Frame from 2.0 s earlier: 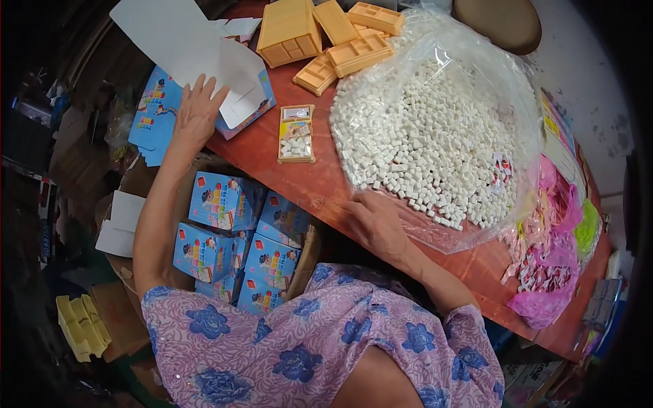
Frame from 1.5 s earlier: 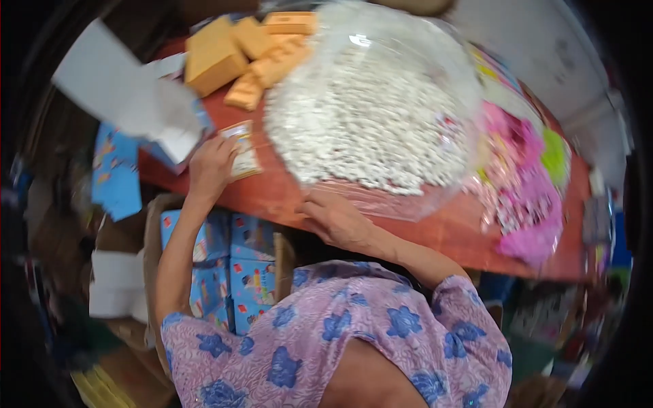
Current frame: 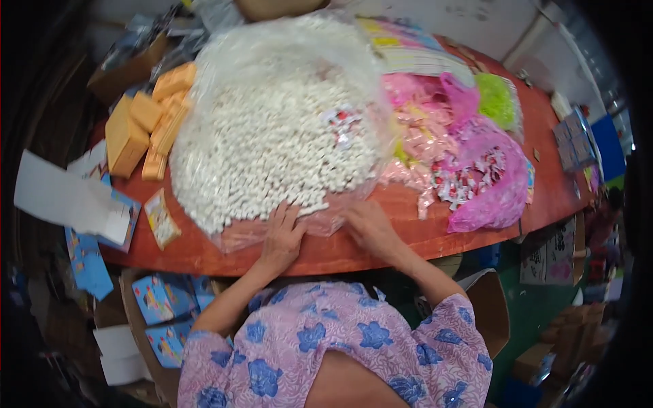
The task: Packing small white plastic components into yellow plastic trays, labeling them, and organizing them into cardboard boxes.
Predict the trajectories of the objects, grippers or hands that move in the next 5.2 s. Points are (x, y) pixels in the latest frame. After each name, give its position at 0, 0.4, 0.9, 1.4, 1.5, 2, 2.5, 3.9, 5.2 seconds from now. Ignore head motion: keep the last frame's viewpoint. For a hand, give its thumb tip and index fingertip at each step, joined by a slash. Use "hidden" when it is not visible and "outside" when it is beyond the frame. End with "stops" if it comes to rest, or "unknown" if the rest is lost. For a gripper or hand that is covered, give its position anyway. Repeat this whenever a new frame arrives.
multicolored label sheet: (400, 34) (400, 34) (400, 34) (400, 34) (397, 35) (415, 42) (380, 114) (347, 216) (319, 298)
left hand: (303, 231)/(303, 225) (325, 243)/(327, 225) (283, 245)/(280, 225) (281, 251)/(277, 232) (281, 251)/(277, 231) (294, 226)/(287, 206) (328, 118)/(320, 106) (229, 234)/(227, 197) (245, 282)/(242, 264)
right hand: (351, 229)/(344, 219) (357, 207)/(350, 196) (405, 66)/(408, 44) (379, 60)/(385, 51) (380, 58)/(386, 54) (407, 59)/(407, 56) (415, 125)/(421, 112) (463, 223)/(462, 183) (422, 242)/(421, 233)

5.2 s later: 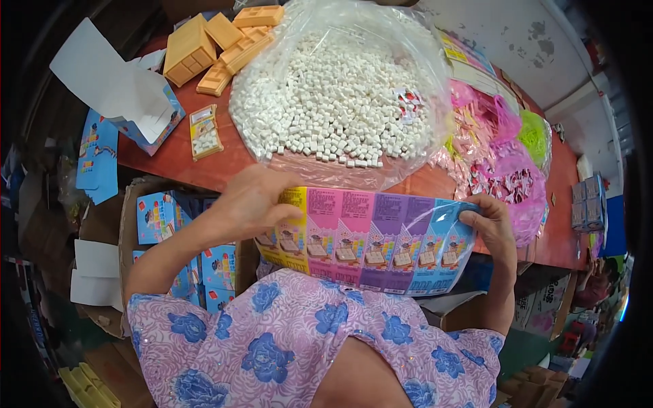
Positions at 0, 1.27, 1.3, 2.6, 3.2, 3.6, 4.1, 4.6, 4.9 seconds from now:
multicolored label sheet: (365, 241) (364, 220) (364, 219) (361, 215) stops
stack of orange-yellow trays: (246, 51) (246, 51) (246, 51) (246, 51) (246, 51) (246, 51) (260, 46) (294, 76) (283, 90)
left hand: (291, 207)/(295, 188) (382, 199)/(385, 193) (385, 200)/(387, 194) (245, 92)/(243, 97) (240, 43)/(226, 50) (240, 60)/(231, 57) (238, 56)/(240, 57) (282, 104)/(279, 101) (297, 119)/(296, 120)
right hand: (464, 216)/(464, 209) (426, 199)/(430, 193) (421, 201)/(425, 195) (378, 184)/(375, 174) (376, 195)/(376, 188) (369, 196)/(367, 188) (367, 195)/(367, 187) (333, 111)/(338, 93) (303, 99)/(304, 81)

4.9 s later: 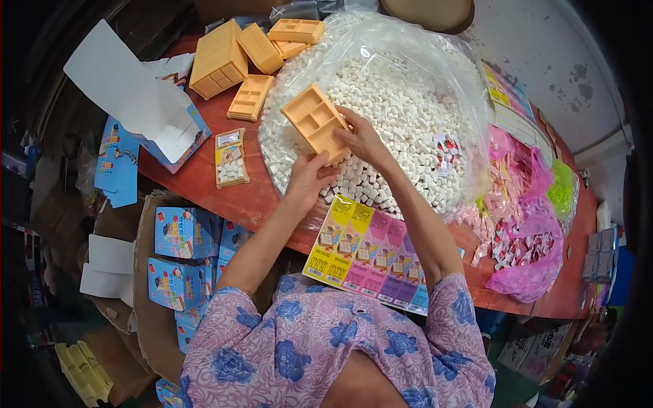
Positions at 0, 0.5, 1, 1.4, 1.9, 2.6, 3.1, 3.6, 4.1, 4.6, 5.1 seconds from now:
yellow compartment tray: hidden hidden hidden (355, 146) (354, 135) (359, 124) (369, 131) (377, 139) (390, 158) (391, 160) (374, 146)
handful of white pieces: hidden hidden hidden hidden (408, 124) (395, 134) (385, 143) (386, 153) (392, 177) (391, 179) (383, 164)
small pink packet: hidden hidden hidden hidden hidden hidden hidden (484, 182) (387, 131) (390, 137) (363, 125)
left hand: (330, 155)/(328, 153) (333, 158)/(334, 150) (322, 166)/(327, 157) (360, 144)/(358, 136) (361, 130)/(352, 130) (363, 118)/(373, 117) (370, 126)/(371, 122) (379, 136)/(379, 129) (396, 154)/(396, 143) (394, 156)/(397, 144) (373, 144)/(373, 134)
right hand: (338, 133)/(341, 112) (331, 149)/(335, 148) (329, 152)/(332, 149) (371, 181)/(375, 175) (400, 137)/(405, 121) (369, 124)/(389, 104) (484, 218)/(490, 215) (483, 185)/(484, 186) (391, 139)/(387, 127) (407, 140)/(408, 132) (415, 167)/(418, 163)

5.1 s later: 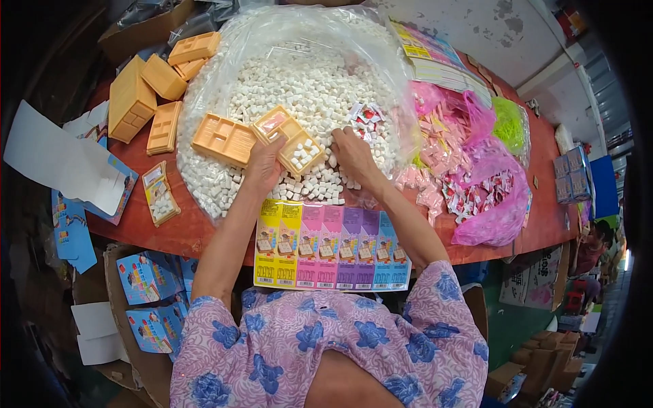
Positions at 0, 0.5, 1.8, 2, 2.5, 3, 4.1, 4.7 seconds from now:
yellow compartment tray: (289, 140) (294, 139) (302, 149) (300, 153) (298, 150) (299, 147) (247, 197) (220, 201)
handful of white pieces: (303, 154) (311, 152) (307, 167) (304, 171) (304, 168) (307, 162) (254, 221) (231, 221)
small red and white sachet: hidden (349, 103) (297, 124) (295, 127) (291, 126) (286, 124) (238, 170) (204, 180)
left hand: (286, 138)/(285, 127) (291, 132)/(291, 124) (297, 137)/(305, 128) (294, 141)/(302, 132) (290, 139)/(298, 130) (275, 133)/(296, 128) (238, 193)/(238, 174) (210, 199)/(209, 184)
right hand: (338, 147)/(341, 142) (346, 106)/(356, 104) (311, 90)/(307, 83) (296, 82)/(299, 74) (316, 76)/(319, 76) (351, 133)/(353, 131) (342, 212)/(343, 200) (275, 210)/(271, 195)

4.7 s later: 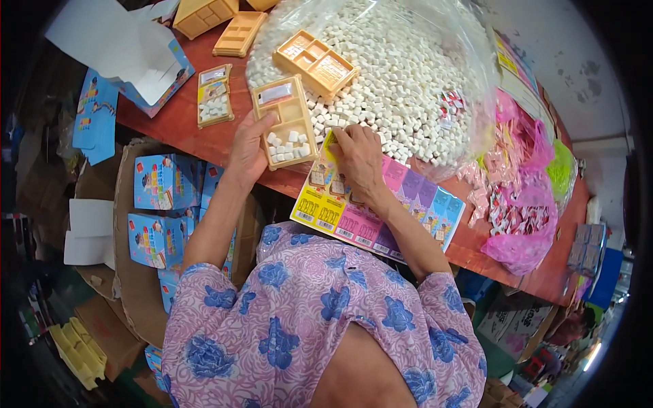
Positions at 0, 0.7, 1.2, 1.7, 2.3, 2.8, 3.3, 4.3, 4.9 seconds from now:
yellow compartment tray: (285, 121) (286, 125) (307, 130) (301, 184) (294, 175) (363, 137) (363, 147) (378, 155) (379, 151)
yellow label strip: (317, 174) (317, 174) (317, 174) (317, 174) (317, 174) (317, 208) (466, 225) (376, 147) (375, 145)
handful of white pieces: (289, 146) (290, 149) (307, 155) (289, 208) (286, 198) (361, 161) (360, 169) (376, 181) (373, 179)
small red and white sachet: (276, 94) (277, 97) (300, 99) (305, 157) (297, 147) (359, 106) (367, 121) (379, 125) (386, 122)
left hand: (276, 115)/(279, 101) (278, 116)/(281, 103) (297, 118)/(304, 104) (296, 173)/(309, 157) (292, 165)/(303, 150) (357, 129)/(364, 117) (363, 142)/(370, 133) (369, 145)/(376, 138) (371, 148)/(375, 133)
right hand: (336, 151)/(338, 135) (347, 161)/(350, 144) (358, 167)/(358, 155) (354, 170)/(345, 154) (356, 170)/(345, 152) (344, 217)/(338, 204) (480, 241)/(492, 225) (415, 149)/(418, 141) (397, 147)/(390, 138)

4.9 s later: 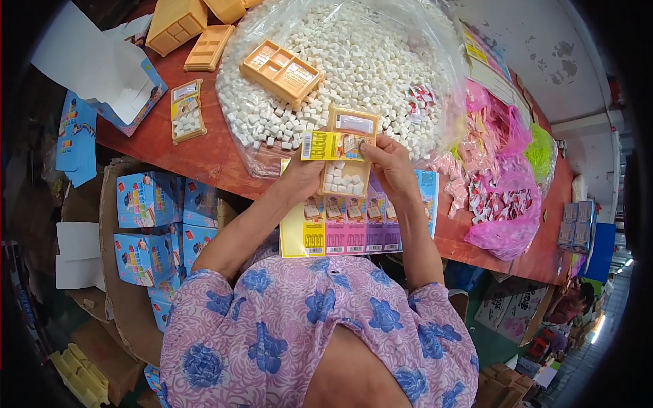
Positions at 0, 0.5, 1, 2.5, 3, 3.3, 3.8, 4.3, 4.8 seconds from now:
yellow compartment tray: (349, 152) (363, 146) (336, 149) (192, 93) (197, 92) stops
yellow compartment tray: hidden hidden hidden (308, 54) (319, 82) (319, 78) (319, 71) (328, 79) (329, 89)
yellow label strip: (343, 146) (361, 141) (337, 146) (190, 86) (196, 88) stops
handful of white pieces: (344, 180) (352, 176) (329, 179) hidden (202, 102) stops
handful of white pieces: hidden hidden hidden hidden hidden (365, 74) (355, 82) (343, 91) (341, 103)
small red and white sachet: (354, 123) (371, 120) (342, 126) (186, 78) stops
left hand: (341, 150)/(344, 135) (352, 147)/(339, 129) (335, 149)/(330, 153) (229, 91)/(210, 83) (325, 86)/(322, 81) (323, 78)/(321, 75) (316, 70)/(330, 71) (326, 76)/(332, 72) (324, 85)/(327, 78)
right hand: (366, 147)/(360, 139) (375, 146)/(375, 136) (348, 151)/(342, 136) (320, 92)/(325, 92) (362, 91)/(364, 74) (357, 78)/(361, 70) (324, 83)/(338, 63) (407, 111)/(410, 112) (448, 156)/(453, 157)

